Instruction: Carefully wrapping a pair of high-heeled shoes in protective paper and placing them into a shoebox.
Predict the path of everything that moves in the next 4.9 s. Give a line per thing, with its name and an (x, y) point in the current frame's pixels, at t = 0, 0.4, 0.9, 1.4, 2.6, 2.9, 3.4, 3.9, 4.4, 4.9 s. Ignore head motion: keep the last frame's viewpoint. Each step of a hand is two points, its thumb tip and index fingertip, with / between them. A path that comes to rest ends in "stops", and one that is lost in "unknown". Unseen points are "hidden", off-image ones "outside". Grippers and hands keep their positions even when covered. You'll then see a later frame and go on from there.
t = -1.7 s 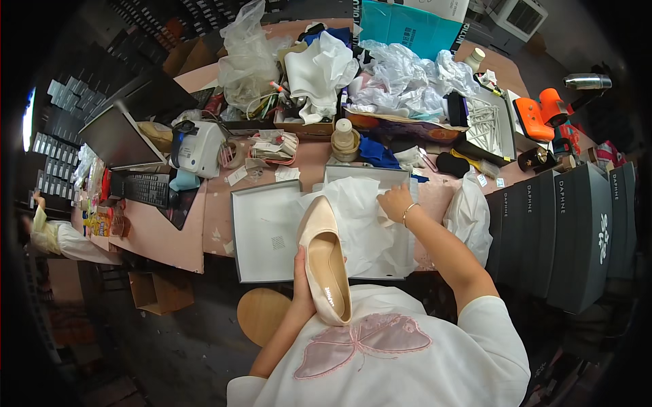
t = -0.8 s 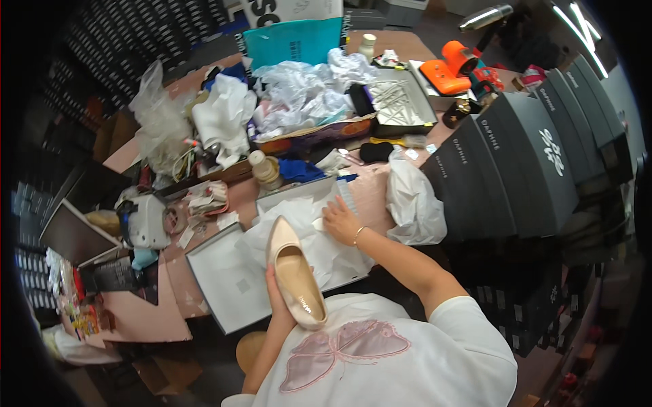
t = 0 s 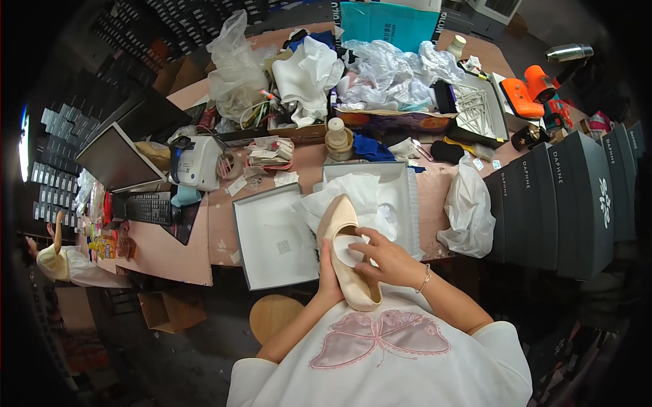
beige high-heeled shoe: (346, 254) (346, 260) (347, 256) (346, 258) (340, 257) (348, 252) (374, 249) (378, 242) (362, 197) (362, 197)
white shoe dust bag: (469, 211) (469, 211) (469, 211) (469, 211) (469, 211) (469, 211) (469, 211) (469, 211) (444, 212) (395, 228)
white toe insert: (347, 249) (341, 245) (343, 244) (341, 241) (334, 242) (347, 230) hidden hidden hidden hidden
small crumpled paper ball: (386, 213) (386, 213) (386, 213) hidden hidden (355, 246) (374, 228) hidden hidden hidden
left hand: (325, 238)/(355, 235) (323, 243)/(348, 238) (328, 240)/(353, 236) (323, 243)/(356, 243) (310, 247)/(342, 243) (324, 236)/(355, 233) (359, 229)/(383, 233) (359, 223)/(380, 227) (402, 225)/(385, 194) (340, 196)/(357, 188)
right hand: (359, 264)/(357, 251) (349, 255)/(354, 248) (363, 250)/(364, 245) (375, 210)/(375, 211) (391, 198)/(389, 189) (359, 249)/(360, 236) (379, 233)/(386, 219) (417, 230)/(432, 193) (457, 228)/(459, 210) (350, 273)/(337, 255)

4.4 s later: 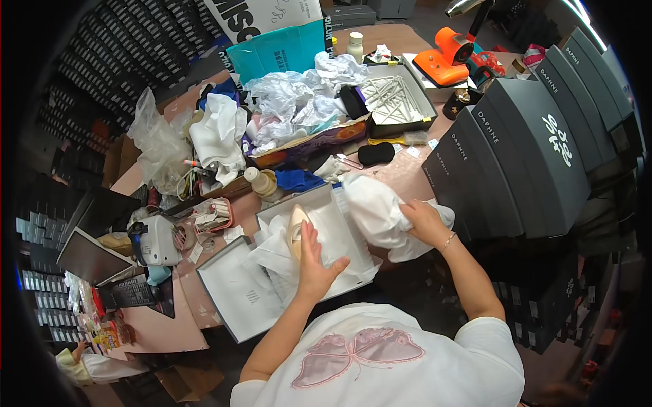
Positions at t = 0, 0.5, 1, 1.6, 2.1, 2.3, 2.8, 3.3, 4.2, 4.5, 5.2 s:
beige high-heeled shoe: hidden (343, 214) (338, 247) (265, 262) (276, 255) (296, 242) (273, 270) (294, 290) (293, 295) (297, 295) (257, 261)
white shoe dust bag: (385, 216) (328, 257) (228, 272) (221, 288) stops
thin shoe support stick: hidden hidden hidden (278, 271) (309, 274) (321, 275) hidden hidden hidden hidden hidden
left hand: (336, 250)/(312, 225) (266, 245)/(284, 229) (146, 301)/(155, 287) (239, 287)/(251, 262) (277, 283)/(252, 246) (294, 255)/(266, 226) (233, 260)/(267, 242) (262, 286)/(279, 271) (264, 289)/(281, 277) (271, 289)/(289, 279) (278, 299)/(235, 270)
right hand: (405, 227)/(400, 209) (295, 312)/(271, 302) (366, 232)/(349, 231) (315, 294)/(310, 267) (292, 282)/(298, 277) (311, 263)/(320, 268) (336, 151)/(334, 143) (302, 280)/(298, 272) (286, 283)/(287, 278) (291, 285)/(293, 279) (274, 244)/(263, 231)

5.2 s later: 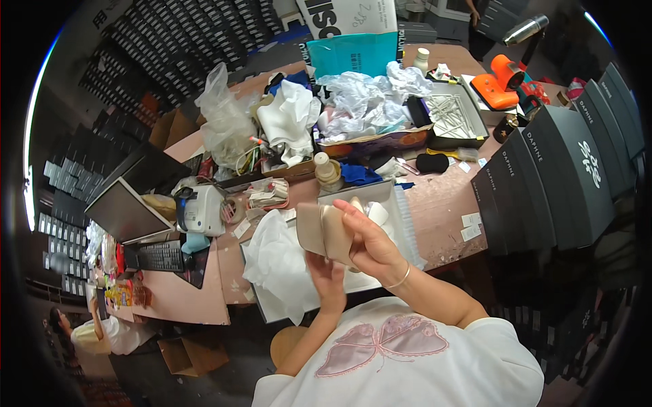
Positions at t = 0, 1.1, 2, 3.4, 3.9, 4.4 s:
beige high-heeled shoe: (326, 234) (348, 277) (346, 290) (329, 289) (329, 283) (333, 277)
white toe insert: (378, 214) (378, 214) (378, 214) hidden (322, 261) (307, 251)
left hand: (340, 272)/(297, 242) (309, 232)/(323, 229) (295, 256)/(308, 248) (286, 261)/(311, 250) (292, 265)/(328, 250) (294, 265)/(329, 251)
right hand: (351, 218)/(336, 207) (359, 292)/(343, 270) (352, 277)/(340, 283) (380, 222)/(374, 213) (367, 258)/(353, 246) (348, 258)/(335, 244)

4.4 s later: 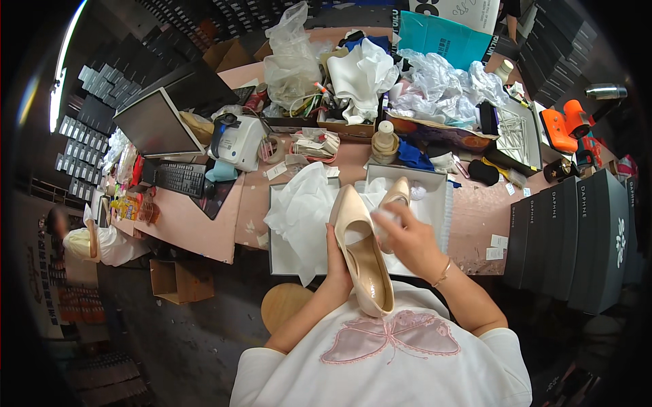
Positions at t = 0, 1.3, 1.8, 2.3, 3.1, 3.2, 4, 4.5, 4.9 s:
beige high-heeled shoe: (361, 250) (361, 241) (367, 241) (365, 244) (365, 248) (363, 245) (372, 260) (351, 245) (374, 240)
white toe insert: (385, 220) (372, 229) (371, 247) (367, 239) (365, 233) (365, 232) (355, 230) (348, 229) hidden
small crumpled paper ball: (418, 192) (418, 192) (418, 192) (418, 192) (418, 192) (418, 192) (418, 192) (416, 187) (371, 228)
left hand: (326, 225)/(365, 223) (335, 217)/(367, 216) (339, 219)/(367, 218) (344, 221)/(375, 221) (346, 222)/(375, 222) (343, 221)/(376, 221) (347, 226)/(378, 225) (320, 226)/(362, 226) (345, 217)/(380, 216)
right hand: (387, 236)/(382, 218) (377, 245)/(393, 238) (376, 250)/(381, 257) (376, 259)/(378, 243) (367, 240)/(371, 229) (374, 255)/(372, 235) (363, 217)/(357, 184) (417, 194)/(419, 181) (380, 243)/(374, 225)

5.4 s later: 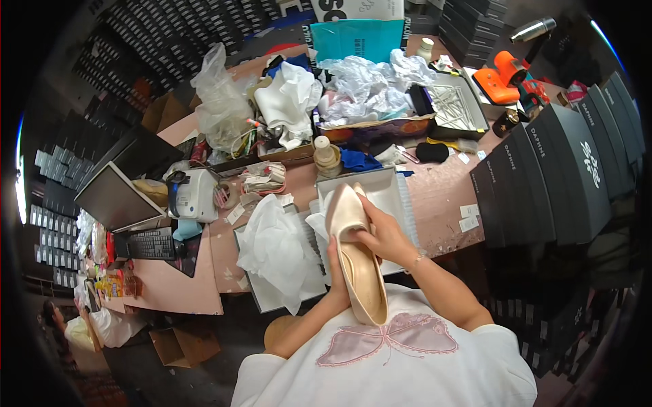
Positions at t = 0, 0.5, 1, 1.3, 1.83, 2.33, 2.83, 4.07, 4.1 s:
beige high-heeled shoe: (360, 191) (360, 191) (360, 191) (360, 191) (378, 204) (366, 226) (352, 238) (397, 218) (389, 225)
beige high-heeled shoe: (354, 254) (317, 224) (430, 207) (437, 213) (448, 209) (405, 225) (390, 239) (451, 210) (449, 211)
left hand: (323, 235)/(363, 233) (314, 213)/(344, 203) (376, 219)/(375, 202) (339, 245)/(351, 229) (372, 222)/(373, 202) (361, 230)/(366, 216) (344, 228)/(355, 222) (383, 245)/(376, 227) (380, 247)/(374, 231)
right hand: (354, 235)/(358, 196) (386, 267)/(382, 236) (419, 267)/(440, 240) (435, 247)/(441, 228) (444, 223)/(443, 209) (416, 214)/(394, 208) (410, 208)/(382, 213) (456, 222)/(450, 205) (457, 220)/(452, 200)

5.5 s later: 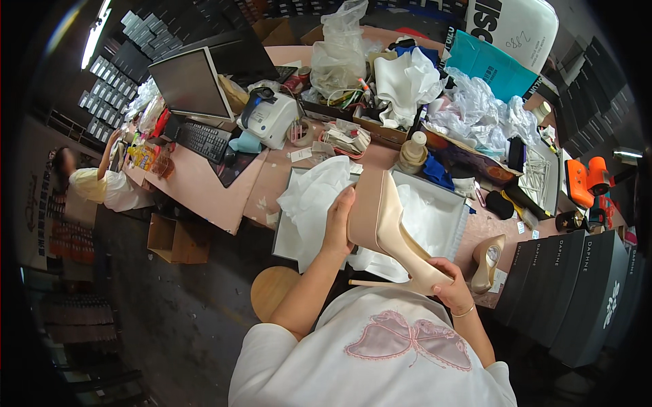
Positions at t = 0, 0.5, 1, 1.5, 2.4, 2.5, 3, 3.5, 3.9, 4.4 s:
beige high-heeled shoe: (389, 232) (357, 231) (415, 236) (465, 243) (436, 318) (429, 322) (446, 309) (411, 305) (416, 257) (388, 260)
white shoe dust bag: (314, 203) (314, 203) (314, 203) (314, 203) (424, 224) (430, 234) (363, 236) (406, 271) (354, 190) (399, 195)
left hand: (349, 191)/(356, 183) (370, 212)/(389, 204) (411, 219)/(399, 202) (335, 152)/(324, 140) (378, 226)/(380, 224) (379, 241)/(388, 240) (332, 238)/(329, 232) (365, 275)/(378, 264) (298, 203)/(299, 196) (359, 189)/(368, 178)
right hand: (431, 290)/(425, 262) (386, 290)/(385, 272) (438, 291)/(442, 254) (439, 300)/(457, 267) (452, 364)/(433, 330) (449, 367)/(425, 335) (460, 336)/(442, 314) (436, 339)/(418, 296) (448, 277)/(420, 264) (424, 301)/(398, 259)

